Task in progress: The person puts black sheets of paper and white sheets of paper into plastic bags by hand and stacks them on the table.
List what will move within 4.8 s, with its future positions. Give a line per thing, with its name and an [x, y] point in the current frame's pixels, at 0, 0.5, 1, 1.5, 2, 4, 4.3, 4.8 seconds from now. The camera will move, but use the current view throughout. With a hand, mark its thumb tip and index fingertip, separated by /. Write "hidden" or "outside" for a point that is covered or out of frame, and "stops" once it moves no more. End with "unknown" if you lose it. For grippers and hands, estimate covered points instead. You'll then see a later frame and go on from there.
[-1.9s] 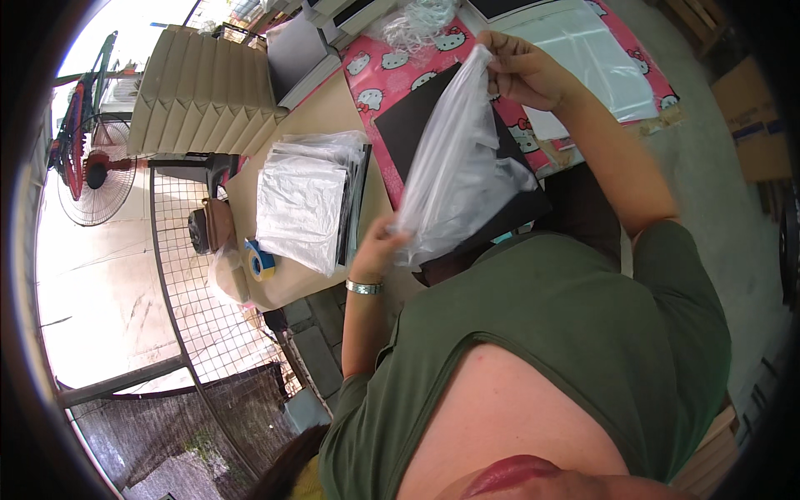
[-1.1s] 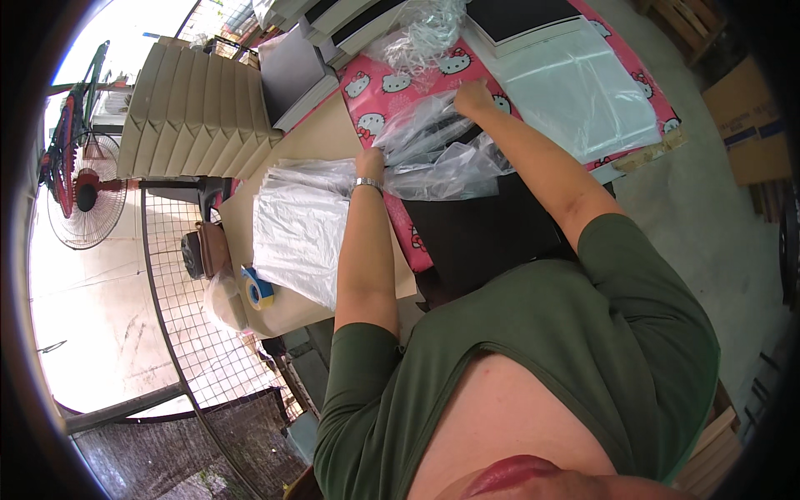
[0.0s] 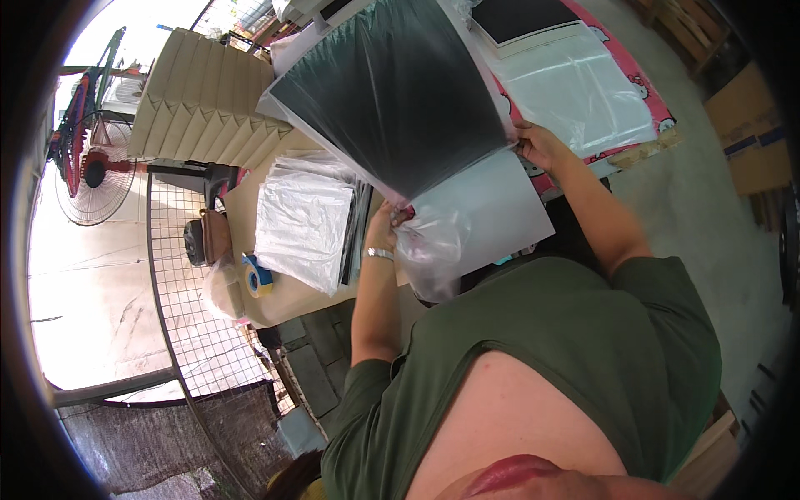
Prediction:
black sheet of paper: [400, 100] [464, 193] [371, 178] [310, 214] stops
clear plastic bag: [398, 97] [465, 194] [373, 177] [310, 210] [307, 217] stops
clear plastic bag: [431, 250] [456, 278] [394, 286] [356, 281] [407, 234] [421, 113] [425, 106] [362, 74]
white sheet of paper: [481, 210] [481, 210] [481, 210] [481, 210] [481, 210] [481, 210] [467, 179] [399, 132]
left hand: [394, 197]/[402, 197] [441, 288]/[444, 293] [359, 280]/[361, 275] [304, 300]/[300, 300] [375, 207]/[352, 173] [367, 139]/[374, 136] [380, 132]/[379, 138] [288, 143]/[288, 148]
right hand: [513, 123]/[504, 121] [543, 235]/[549, 243] [462, 210]/[475, 223] [346, 201]/[361, 179] [391, 184]/[381, 171] [470, 83]/[468, 85] [467, 83]/[473, 85] [459, 27]/[448, 27]

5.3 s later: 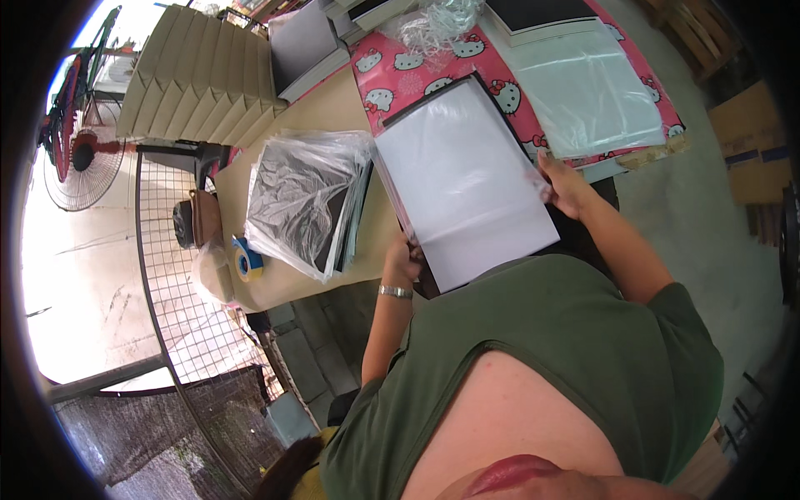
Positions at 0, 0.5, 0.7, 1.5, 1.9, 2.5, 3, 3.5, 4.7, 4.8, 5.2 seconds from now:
clear plastic bag: [456, 156] [462, 188] [410, 159] [300, 196] [295, 202] stops
white sheet of paper: [465, 185] [463, 191] [410, 161] [300, 200] [294, 206] stops
clear plastic bag: hidden hidden hidden [590, 90] [590, 90] [541, 195] [477, 170] [482, 226] [467, 142] [439, 113] [428, 99]
left hand: [410, 228]/[413, 232] [435, 277]/[437, 278] [383, 260]/[386, 266] [312, 259]/[311, 271] [424, 186]/[418, 193] [499, 196]/[500, 187] [430, 166]/[422, 160] [396, 240]/[408, 237] [387, 168]/[403, 167] [346, 138]/[372, 129] [365, 132]/[372, 128]
right hand: [542, 154]/[536, 166] [548, 248]/[553, 253] [503, 226]/[515, 233] [508, 89]/[514, 72] [577, 118]/[581, 107] [508, 171]/[491, 148] [462, 150]/[464, 149] [505, 198]/[497, 192] [498, 58]/[481, 51] [500, 47]/[483, 38] [473, 67]/[462, 61]

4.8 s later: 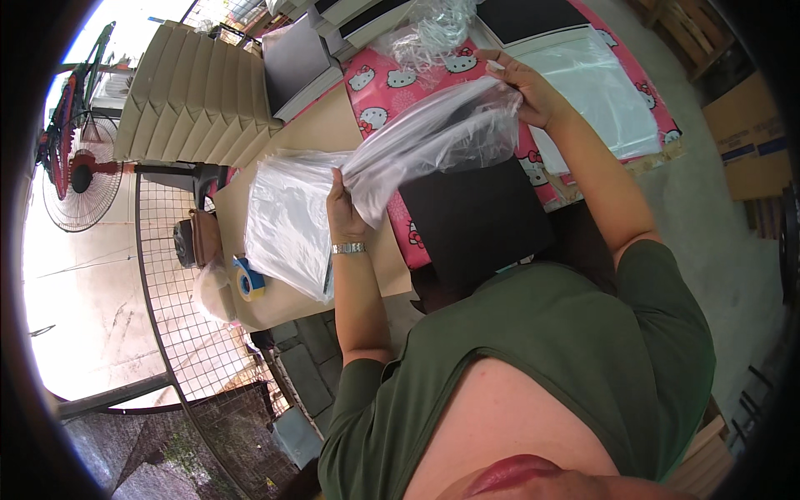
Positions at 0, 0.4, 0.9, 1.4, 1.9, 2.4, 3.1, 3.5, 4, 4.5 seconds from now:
black sheet of paper: [471, 206] [471, 206] [453, 184] [411, 160] [414, 132] [474, 203] [294, 223] [298, 232] [295, 226] [295, 226]
clear plastic bag: [431, 135] [421, 119] [401, 103] [397, 114] [411, 124] [475, 202] [294, 220] stops
clear plastic bag: hidden hidden hidden hidden hidden hidden [579, 98] [579, 98] [587, 105] [573, 138]
left hand: [341, 164]/[366, 154] [360, 154]/[366, 150] [345, 125]/[349, 140] [318, 202]/[320, 201] [405, 234]/[412, 241] [435, 302]/[444, 312] [317, 283]/[328, 291] [335, 259]/[315, 258] [490, 218]/[491, 212] [526, 210]/[525, 173]
right hand: [489, 66]/[473, 57] [464, 84]/[453, 78] [446, 61]/[453, 59] [522, 80]/[502, 75] [523, 175]/[522, 170] [553, 265]/[550, 259] [338, 186]/[332, 178] [543, 122]/[558, 107] [554, 153]/[563, 147] [527, 202]/[526, 199]

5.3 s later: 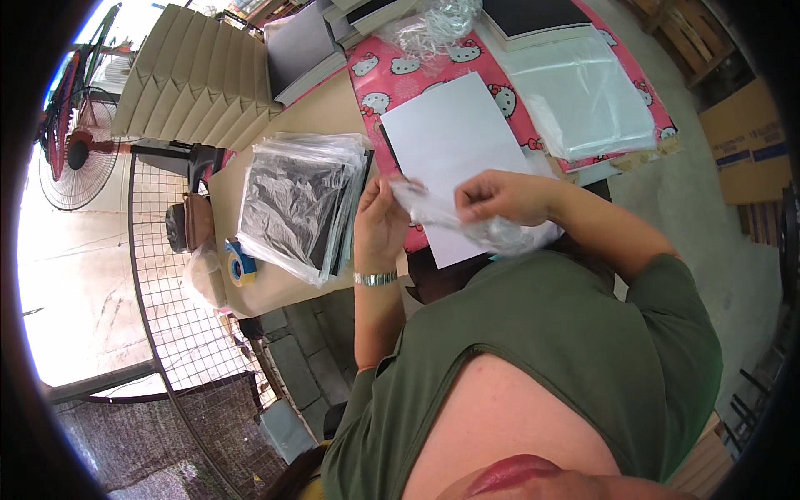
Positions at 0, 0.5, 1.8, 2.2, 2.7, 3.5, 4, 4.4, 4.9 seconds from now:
white sheet of paper: [456, 156] [456, 156] [466, 175] [433, 136] [405, 117] [447, 194] [272, 210] [290, 212] [296, 206]
clear plastic bag: [475, 222] [494, 179] [428, 101] [388, 50] [399, 98] [443, 192] [271, 208] [289, 210] [296, 204]
clear plastic bag: hidden hidden hidden hidden hidden hidden hidden [570, 92] [588, 93]
left hand: [386, 185]/[398, 175] [365, 223]/[399, 230] [375, 119]/[380, 125] [306, 91]/[317, 89] [371, 193]/[366, 196] [418, 279]/[419, 278] [301, 270]/[311, 281] [308, 265]/[309, 282] [466, 175]/[456, 180]
right hand: [464, 219]/[463, 219] [525, 103]/[506, 111] [474, 77]/[474, 70] [455, 21]/[450, 20] [517, 116]/[510, 113] [529, 251]/[529, 246] [332, 188]/[339, 180] [479, 107]/[487, 87] [555, 143]/[568, 139]

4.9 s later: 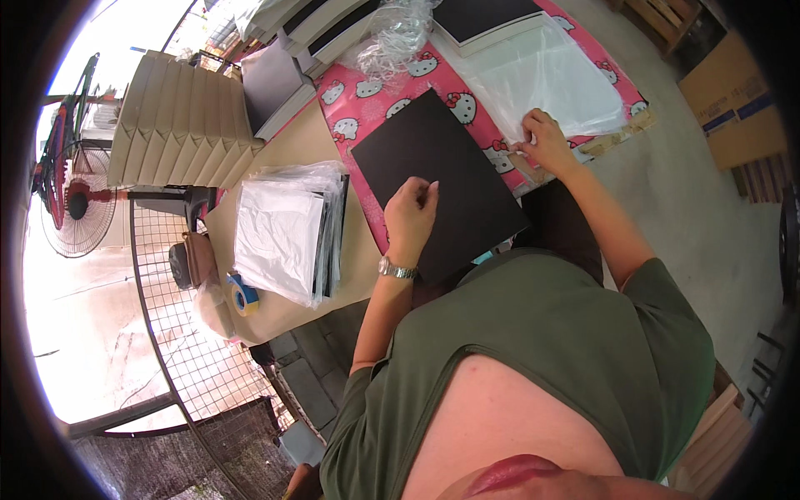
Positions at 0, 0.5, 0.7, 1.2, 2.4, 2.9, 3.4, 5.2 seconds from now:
black sheet of paper: [440, 177] [440, 177] [440, 177] [440, 177] [440, 177] [440, 177] [371, 154] [373, 162]
clear plastic bag: [544, 85] [536, 103] [498, 109] [436, 176] [405, 155] [399, 125] [323, 71] [351, 165]
left hand: [433, 186]/[424, 193] [491, 173]/[493, 154] [478, 161]/[476, 156] [386, 211]/[383, 206] [347, 210]/[360, 199] [350, 158]/[353, 163] [243, 142]/[252, 146] [314, 237]/[317, 232]
right hand: [521, 140]/[533, 134] [494, 192]/[490, 163] [482, 163]/[490, 133] [392, 164]/[395, 165] [448, 88]/[432, 85] [428, 101]/[432, 94] [384, 1]/[378, 7] [485, 135]/[473, 122]

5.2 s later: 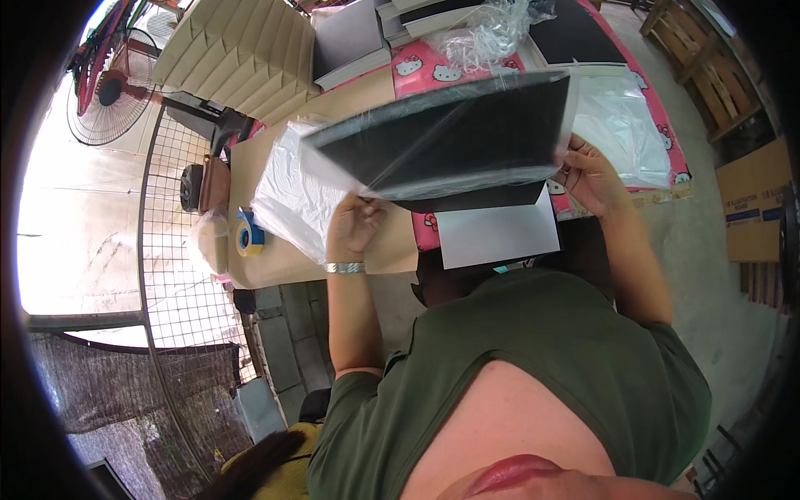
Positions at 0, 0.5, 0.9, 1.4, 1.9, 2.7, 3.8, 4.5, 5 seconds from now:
black sheet of paper: [450, 140] [461, 124] [485, 192] [485, 187] [485, 207] [481, 199] [301, 186] [326, 177] [326, 177]
clear plastic bag: [444, 131] [460, 105] [485, 172] [486, 184] [483, 206] [477, 199] [301, 184] [327, 174] [327, 174]
left hand: [360, 193]/[364, 190] [391, 185]/[406, 173] [433, 237]/[430, 250] [475, 251]/[466, 234] [434, 270]/[440, 276] [415, 248]/[426, 244] [325, 212]/[322, 209] [378, 210]/[379, 204] [487, 199]/[494, 194]
right hand: [565, 152]/[557, 137] [536, 172]/[534, 162] [549, 230]/[547, 197] [551, 227]/[547, 200] [553, 253]/[552, 245] [553, 269]/[551, 271] [348, 161]/[353, 160] [596, 146]/[607, 128] [591, 167]/[598, 147]

